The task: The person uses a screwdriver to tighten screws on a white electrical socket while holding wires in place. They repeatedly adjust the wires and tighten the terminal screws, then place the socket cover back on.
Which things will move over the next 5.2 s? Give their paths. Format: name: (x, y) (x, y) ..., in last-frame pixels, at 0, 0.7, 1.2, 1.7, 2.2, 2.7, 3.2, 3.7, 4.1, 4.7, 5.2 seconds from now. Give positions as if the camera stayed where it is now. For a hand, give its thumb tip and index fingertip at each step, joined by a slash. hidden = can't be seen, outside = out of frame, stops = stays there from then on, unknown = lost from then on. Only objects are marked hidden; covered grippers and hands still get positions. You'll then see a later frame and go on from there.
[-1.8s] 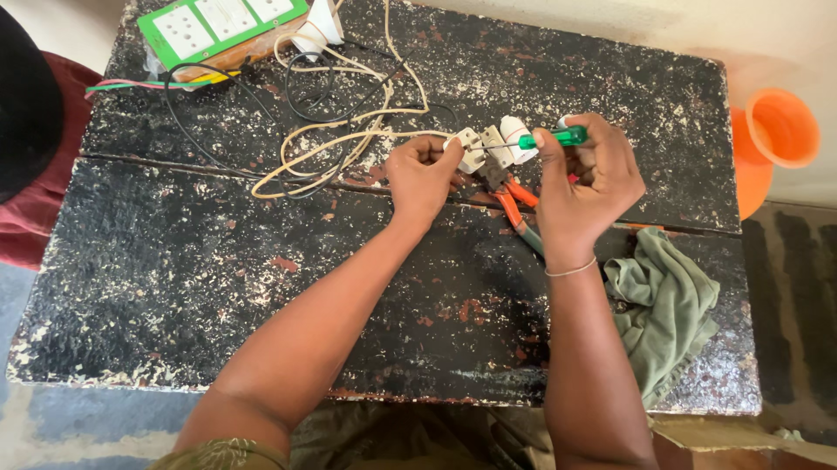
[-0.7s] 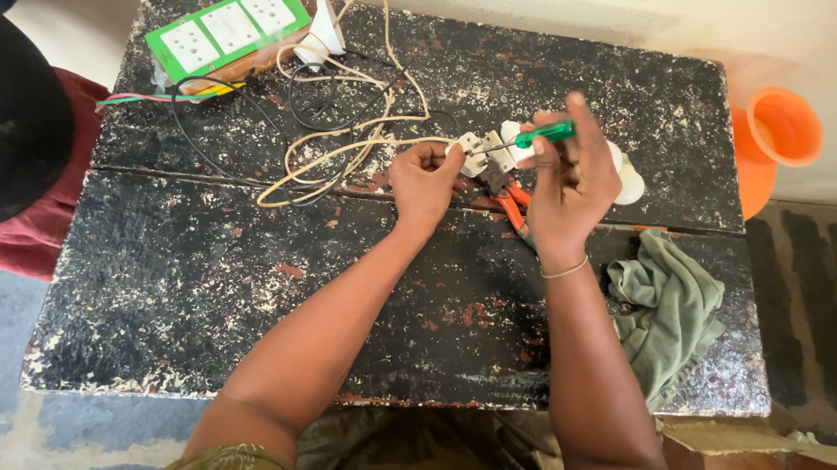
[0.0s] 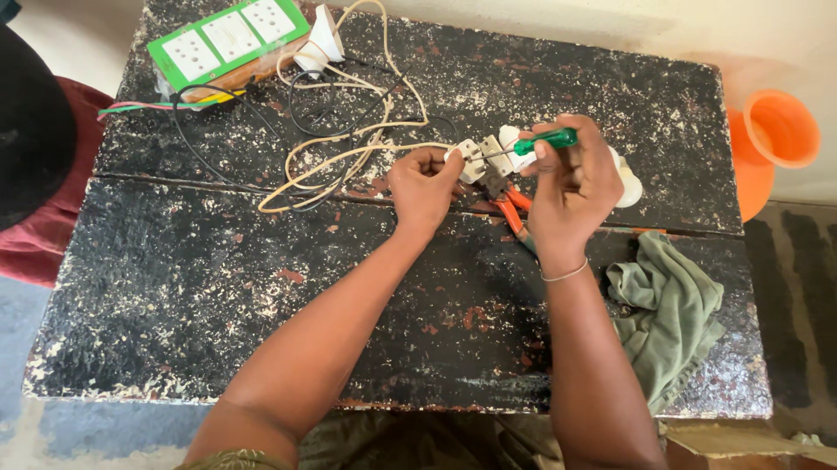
green-handled screwdriver: (528, 145) (539, 144) (520, 143) (527, 142) (529, 144) (517, 148) (546, 141) (539, 141) (534, 143) stops
right hand: (543, 136)/(559, 113) (544, 135)/(570, 128) (528, 142)/(550, 110) (540, 137)/(554, 108) (528, 139)/(559, 101) (531, 151)/(536, 112) (555, 137)/(596, 104) (547, 138)/(590, 104) (537, 138)/(583, 111) (536, 139)/(586, 115) (532, 139)/(573, 115)

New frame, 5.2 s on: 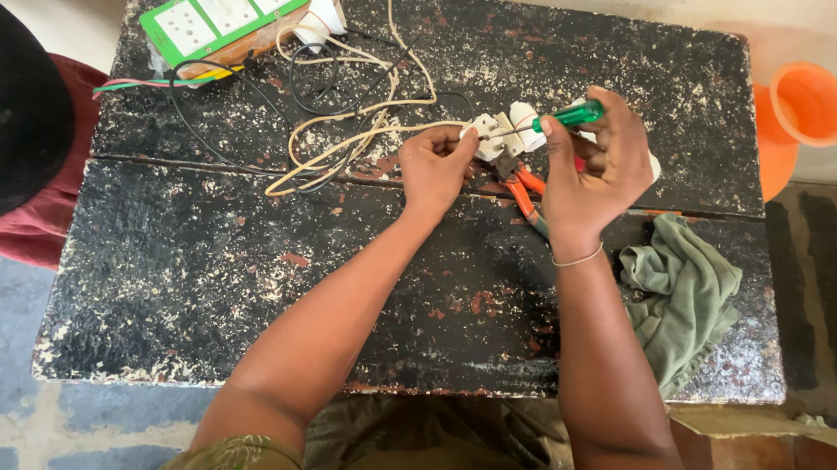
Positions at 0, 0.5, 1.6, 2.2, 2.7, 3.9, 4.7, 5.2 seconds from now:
green-handled screwdriver: (548, 123) (539, 121) (534, 123) (551, 121) (540, 135) (574, 122) (550, 129) (535, 132)
left hand: (472, 131)/(474, 144) (472, 134)/(474, 147) (474, 134)/(475, 149) (475, 135)/(475, 149) (472, 137)/(472, 154) (482, 131)/(487, 130) (480, 132)/(484, 142) (476, 138)/(480, 148)
right hand: (547, 114)/(594, 87) (551, 117)/(573, 77) (548, 120)/(556, 103) (562, 112)/(597, 79) (554, 132)/(552, 111) (587, 105)/(632, 105) (545, 119)/(582, 114) (540, 126)/(555, 108)

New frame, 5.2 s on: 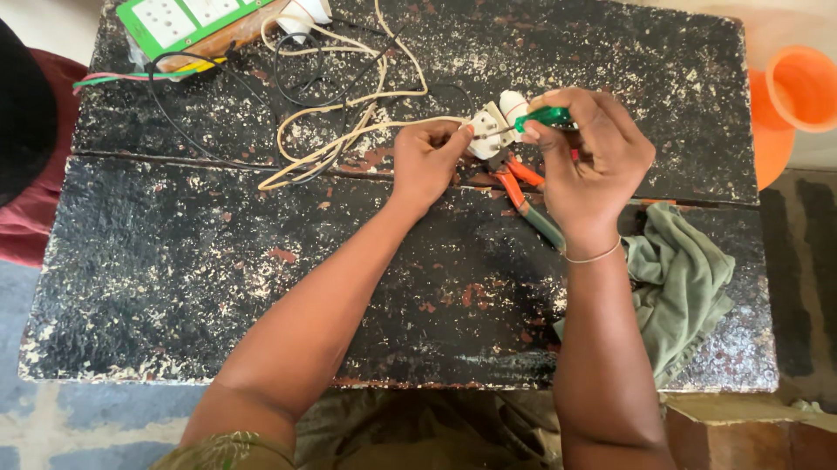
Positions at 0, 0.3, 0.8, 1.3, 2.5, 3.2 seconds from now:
green-handled screwdriver: (527, 123) (522, 128) (533, 126) (548, 117) (527, 129) (566, 111)
right hand: (533, 116)/(547, 98) (543, 121)/(534, 104) (553, 119)/(545, 98) (550, 102)/(582, 78) (546, 128)/(543, 125) (581, 96)/(614, 71)

